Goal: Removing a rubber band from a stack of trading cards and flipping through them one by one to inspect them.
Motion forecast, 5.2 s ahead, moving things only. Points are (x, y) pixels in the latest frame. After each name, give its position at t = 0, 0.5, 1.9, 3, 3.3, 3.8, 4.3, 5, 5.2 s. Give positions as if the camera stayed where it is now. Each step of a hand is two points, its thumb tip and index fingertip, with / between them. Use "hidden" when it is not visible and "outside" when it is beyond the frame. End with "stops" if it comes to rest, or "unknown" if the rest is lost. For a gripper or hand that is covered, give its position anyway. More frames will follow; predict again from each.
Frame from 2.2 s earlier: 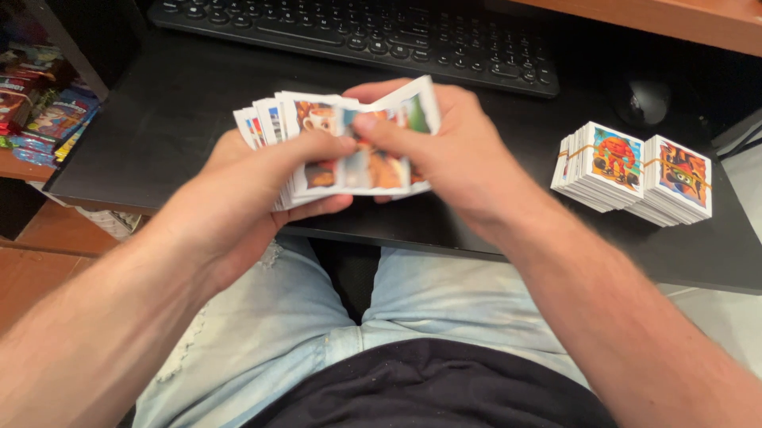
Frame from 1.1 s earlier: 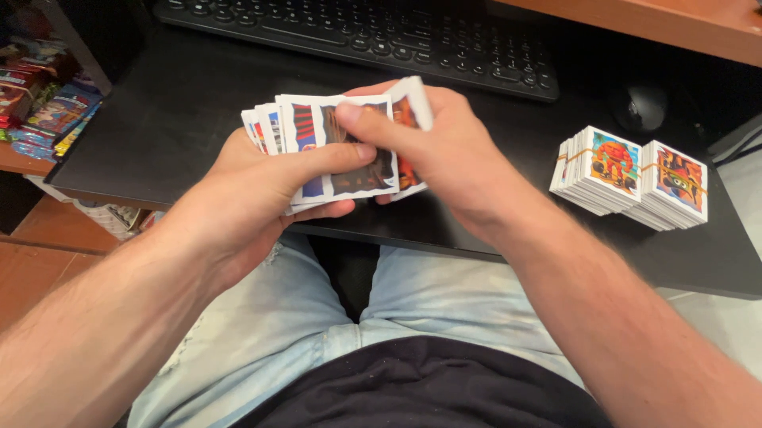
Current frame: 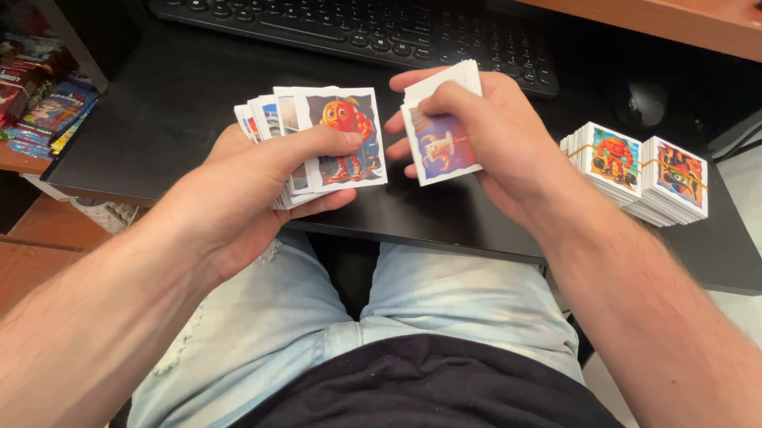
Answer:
stack of trading cards: (319, 143) (317, 147) (318, 147) (321, 149) (322, 156) (325, 154) (321, 151) (323, 157) (313, 155)
stack of trading cards: (443, 124) (413, 132) (443, 124) (440, 136) (414, 147) (419, 140) (423, 134) (416, 147) (417, 144)
left hand: (360, 138)/(360, 117) (362, 143)/(367, 125) (359, 147)/(356, 137) (360, 152)/(360, 139) (375, 163)/(379, 138) (369, 162)/(371, 136) (366, 158)/(365, 131) (372, 161)/(374, 131) (360, 156)/(370, 138)
right hand: (426, 108)/(390, 88) (351, 130)/(344, 108) (418, 95)/(388, 85) (421, 124)/(391, 99) (350, 128)/(346, 129) (373, 106)/(356, 109) (391, 96)/(371, 96) (353, 125)/(350, 119) (379, 125)/(367, 110)

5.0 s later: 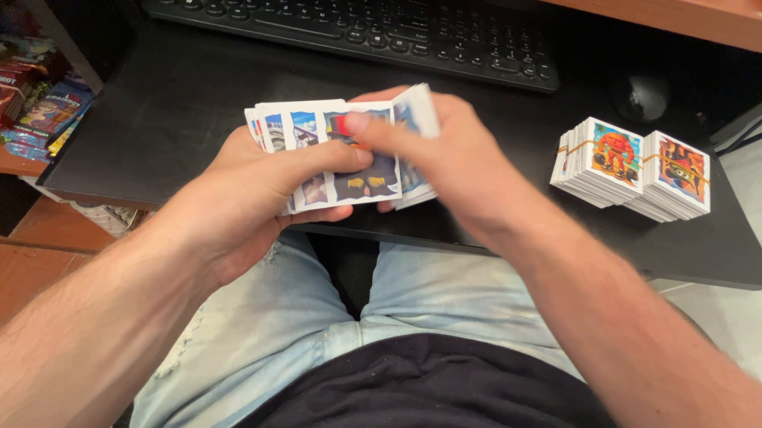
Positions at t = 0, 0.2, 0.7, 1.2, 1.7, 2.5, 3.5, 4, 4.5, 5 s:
stack of trading cards: (413, 145) (414, 141) (409, 154) (418, 143) (432, 135) (412, 149) (426, 137) (421, 141) (408, 148) (415, 150)
left hand: (369, 160)/(371, 129) (356, 155)/(367, 137) (371, 160)/(380, 139) (367, 158)/(375, 137) (367, 157)/(374, 136) (377, 163)/(381, 137) (375, 161)/(375, 133) (367, 152)/(375, 135) (377, 165)/(394, 107) (380, 164)/(381, 137)
right hand: (349, 124)/(346, 117) (376, 124)/(363, 108) (337, 128)/(340, 150) (361, 116)/(356, 113) (420, 116)/(375, 102) (350, 131)/(344, 128) (378, 93)/(369, 120) (390, 136)/(372, 109) (348, 134)/(341, 116) (346, 128)/(345, 139)

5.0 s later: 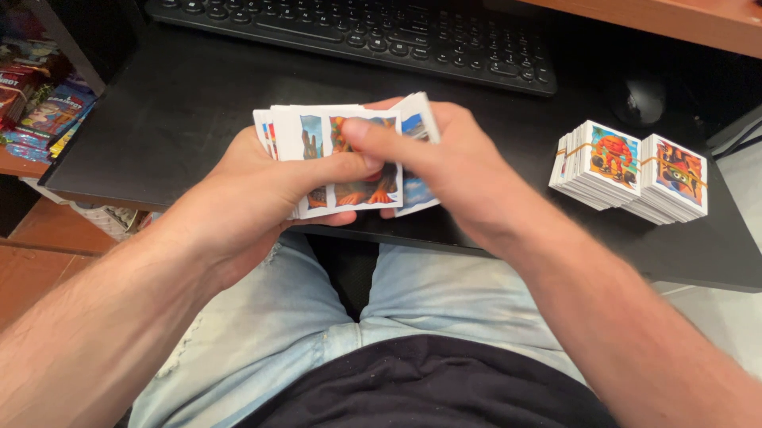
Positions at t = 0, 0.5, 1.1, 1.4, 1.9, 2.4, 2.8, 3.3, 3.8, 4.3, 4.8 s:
stack of trading cards: (326, 160) (322, 156) (322, 153) (326, 161) (330, 159) (328, 159) (320, 162) (328, 161) (326, 159) (323, 161) (309, 157)
stack of trading cards: (414, 152) (431, 126) (448, 125) (408, 147) (433, 133) (437, 135) (419, 152) (414, 158) (424, 148) (450, 130) (416, 147)
left hand: (380, 165)/(381, 139) (370, 157)/(375, 137) (367, 156)/(375, 134) (376, 165)/(390, 112) (375, 158)/(379, 140) (374, 164)/(380, 139) (368, 162)/(380, 143) (378, 167)/(383, 145) (373, 158)/(375, 145) (363, 158)/(372, 143) (363, 154)/(374, 134)
right hand: (347, 130)/(345, 141) (397, 97)/(374, 86) (435, 98)/(392, 88) (342, 137)/(336, 120) (390, 102)/(373, 96) (418, 105)/(380, 99) (386, 144)/(369, 122) (351, 136)/(344, 139) (382, 106)/(357, 116) (438, 122)/(397, 104) (381, 134)/(367, 113)

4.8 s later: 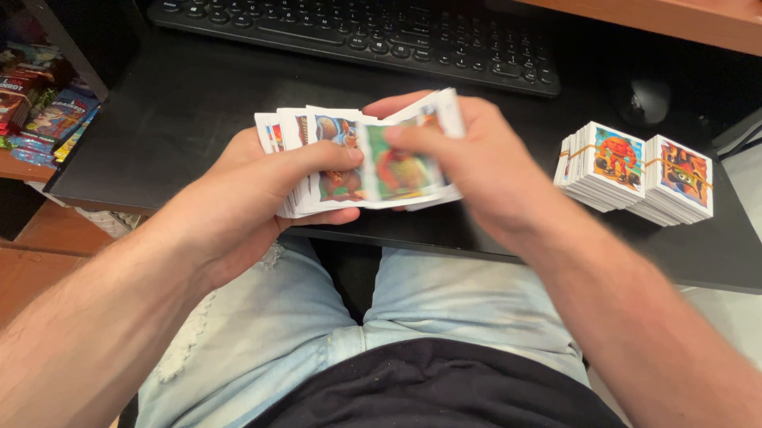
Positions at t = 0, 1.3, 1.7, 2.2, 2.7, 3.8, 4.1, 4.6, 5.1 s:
stack of trading cards: (418, 150) (438, 141) (415, 151) (410, 144) (430, 143) (446, 136) (422, 147) (432, 134) (447, 129)
left hand: (366, 158)/(377, 138) (365, 157)/(372, 137) (371, 161)/(379, 129) (370, 155)/(374, 134) (369, 158)/(371, 136) (358, 153)/(362, 141) (371, 160)/(376, 139) (367, 154)/(367, 152) (364, 157)/(373, 141)
right hand: (383, 137)/(369, 116) (418, 120)/(393, 102) (357, 129)/(353, 121) (345, 121)/(339, 111) (406, 107)/(377, 103) (423, 118)/(388, 101) (367, 86)/(348, 118) (409, 107)/(381, 100) (434, 110)/(397, 95)

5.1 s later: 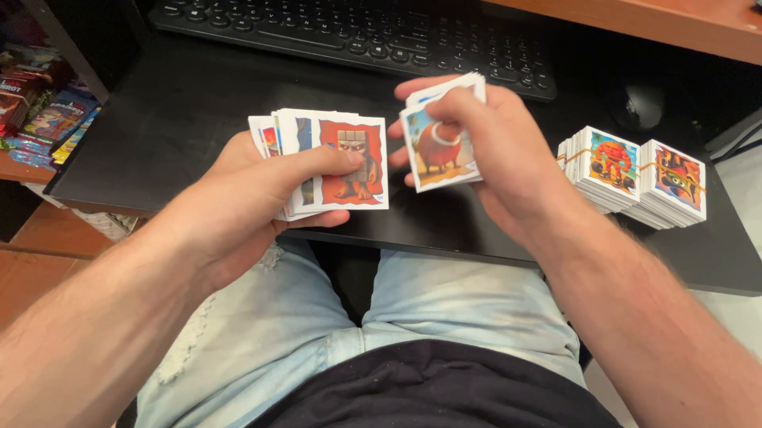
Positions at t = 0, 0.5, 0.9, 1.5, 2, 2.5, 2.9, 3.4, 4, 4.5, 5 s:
stack of trading cards: (324, 162) (321, 162) (320, 163) (318, 156) (309, 149) (311, 157) (320, 160) (313, 162) (305, 162) (311, 159) (315, 158)
stack of trading cards: (444, 133) (423, 146) (407, 151) (444, 126) (426, 138) (407, 153) (414, 146) (420, 137) (407, 148) stops
left hand: (363, 161)/(372, 145) (358, 157)/(357, 158) (362, 163)/(371, 141) (363, 152)/(366, 135) (352, 146)/(356, 126) (360, 159)/(366, 132) (363, 159)/(362, 137) (356, 164)/(368, 141) (354, 157)/(359, 144) (361, 163)/(367, 138) (362, 160)/(365, 137)
right hand: (432, 114)/(396, 100) (388, 134)/(379, 111) (348, 125)/(345, 122) (431, 104)/(394, 86) (408, 117)/(379, 98) (356, 129)/(352, 120) (372, 97)/(353, 123) (404, 112)/(372, 100) (373, 133)/(360, 108) (344, 128)/(336, 122) (339, 125)/(336, 122)

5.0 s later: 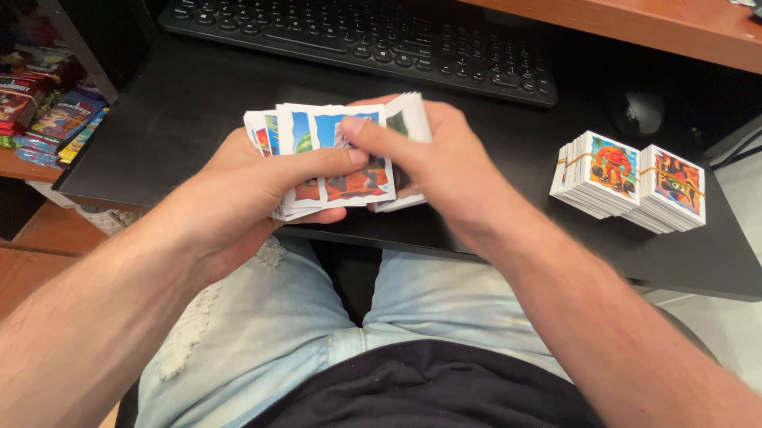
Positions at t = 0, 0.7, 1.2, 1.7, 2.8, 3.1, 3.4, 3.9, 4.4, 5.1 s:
stack of trading cards: (320, 158) (314, 161) (322, 162) (323, 161) (319, 161) (320, 161) (303, 159) (312, 161) (319, 162) (307, 161)
stack of trading cards: (405, 150) (404, 151) (409, 144) (416, 140) (434, 143) (415, 145) (402, 145) (398, 149) (402, 152) (404, 150)
right hand: (344, 126)/(341, 124) (350, 138)/(346, 118) (357, 119)/(347, 117) (383, 110)/(363, 108) (416, 125)/(387, 106) (382, 91)/(363, 107) (355, 138)/(350, 109) (343, 138)/(337, 115) (339, 134)/(334, 121) (370, 142)/(358, 118)

